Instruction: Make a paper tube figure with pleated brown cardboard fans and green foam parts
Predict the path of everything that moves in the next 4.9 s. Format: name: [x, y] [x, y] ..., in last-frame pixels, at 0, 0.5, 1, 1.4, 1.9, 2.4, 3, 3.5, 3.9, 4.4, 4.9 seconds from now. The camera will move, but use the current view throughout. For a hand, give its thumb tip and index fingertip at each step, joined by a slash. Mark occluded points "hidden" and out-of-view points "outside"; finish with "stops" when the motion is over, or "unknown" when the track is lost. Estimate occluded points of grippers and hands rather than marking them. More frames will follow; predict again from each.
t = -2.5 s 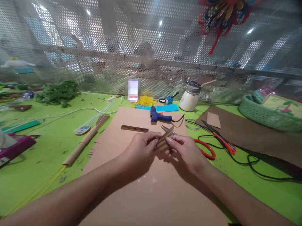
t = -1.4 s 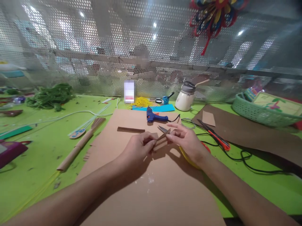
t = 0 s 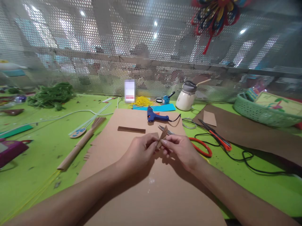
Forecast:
pleated brown cardboard piece: [162, 137] [165, 136] [169, 134] [170, 134] [166, 141] [161, 149] [160, 151] [165, 134] [151, 135] stops
pleated brown cardboard piece: [154, 135] [154, 135] [154, 135] [154, 135] [154, 135] [154, 135] [154, 135] [155, 142] [156, 143] [155, 145] [169, 129]
left hand: [159, 143]/[163, 150] [159, 146]/[165, 148] [166, 144]/[163, 153] [165, 145]/[164, 152] [162, 146]/[161, 152] [161, 149]/[159, 154] [159, 151]/[158, 154] [151, 141]/[151, 136] [154, 148]/[158, 142] [153, 147]/[151, 150] [148, 127]/[146, 135]
right hand: [160, 141]/[162, 147] [160, 141]/[161, 142] [162, 141]/[163, 144] [161, 141]/[162, 143] [162, 145]/[162, 150] [161, 150]/[158, 154] [161, 151]/[155, 152] [169, 129]/[166, 140] [163, 142]/[161, 144] [158, 149]/[157, 148] [175, 129]/[174, 138]

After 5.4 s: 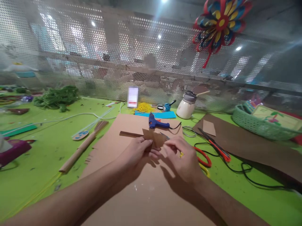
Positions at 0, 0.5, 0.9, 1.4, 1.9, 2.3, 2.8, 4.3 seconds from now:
pleated brown cardboard piece: [155, 138] [159, 138] [159, 139] [163, 144] [163, 146] [163, 146] [163, 146] [163, 159]
left hand: [156, 143]/[160, 147] [155, 142]/[158, 147] [154, 143]/[156, 148] [160, 149]/[161, 154] [160, 152]/[159, 155] [160, 150]/[159, 155] stops
right hand: [165, 148]/[164, 147] [166, 143]/[170, 152] [166, 143]/[167, 152] [164, 147]/[170, 155] [162, 150]/[165, 155] [163, 149]/[160, 150] [163, 150]/[164, 154] [163, 150]/[164, 155]

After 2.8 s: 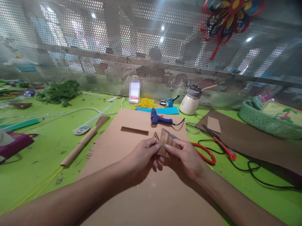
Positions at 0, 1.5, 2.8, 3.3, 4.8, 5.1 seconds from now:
pleated brown cardboard piece: [166, 143] [166, 155] [164, 158] [165, 142] [165, 138] [164, 154]
left hand: [164, 145]/[163, 152] [165, 146]/[163, 151] [163, 145]/[160, 150] [162, 143]/[160, 148] [158, 138]/[160, 142] [162, 143]/[158, 151]
right hand: [166, 146]/[166, 150] [165, 146]/[166, 151] [163, 148]/[164, 153] [170, 140]/[168, 147] [168, 143]/[164, 149] [170, 143]/[169, 142]

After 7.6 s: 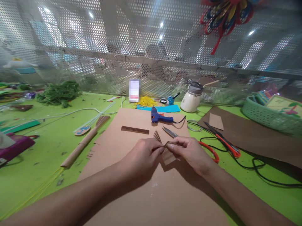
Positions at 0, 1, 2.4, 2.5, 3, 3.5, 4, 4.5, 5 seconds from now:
pleated brown cardboard piece: [168, 154] [168, 151] [169, 143] [169, 143] [170, 140] [169, 142] [169, 146] [168, 142] [167, 146]
left hand: [162, 149]/[162, 160] [161, 150]/[161, 163] [161, 149]/[165, 159] [162, 149]/[167, 160] [162, 149]/[164, 159] [161, 150]/[161, 159] [162, 153]/[161, 161] [158, 156]/[164, 154] [164, 152]/[167, 158]
right hand: [166, 145]/[169, 151] [167, 144]/[169, 148] [166, 145]/[168, 151] [166, 145]/[169, 151] [165, 146]/[168, 152] [166, 146]/[168, 156] [174, 141]/[176, 150] [171, 137]/[170, 139] [171, 139]/[171, 136]

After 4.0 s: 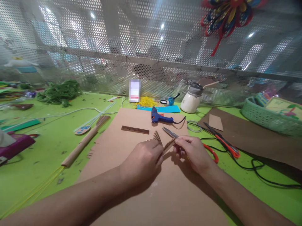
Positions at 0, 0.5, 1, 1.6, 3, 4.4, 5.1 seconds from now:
pleated brown cardboard piece: [169, 146] [168, 142] [167, 146] [168, 146] [170, 137] [172, 139] [168, 146]
left hand: [162, 153]/[161, 161] [158, 156]/[164, 153] [164, 152]/[167, 158] [169, 148]/[167, 152] [168, 145]/[168, 152] [168, 149]/[166, 155] [163, 154]/[162, 159]
right hand: [174, 141]/[176, 150] [171, 137]/[170, 139] [171, 138]/[171, 135] [173, 138]/[170, 135] [167, 143]/[167, 147] [167, 142]/[168, 151] [165, 151]/[162, 158]

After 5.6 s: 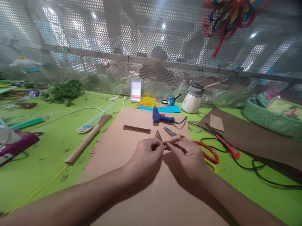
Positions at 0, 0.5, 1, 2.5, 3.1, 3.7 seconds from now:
pleated brown cardboard piece: [172, 141] [176, 136] [173, 137] [168, 135] [167, 137] [169, 142]
left hand: [164, 150]/[163, 155] [172, 146]/[174, 154] [171, 145]/[172, 148] [167, 143]/[166, 147] [168, 145]/[168, 150] [150, 131]/[150, 134]
right hand: [169, 145]/[164, 148] [173, 147]/[167, 143] [175, 137]/[173, 144] [174, 137]/[172, 144] [170, 140]/[169, 147] [172, 139]/[175, 149]

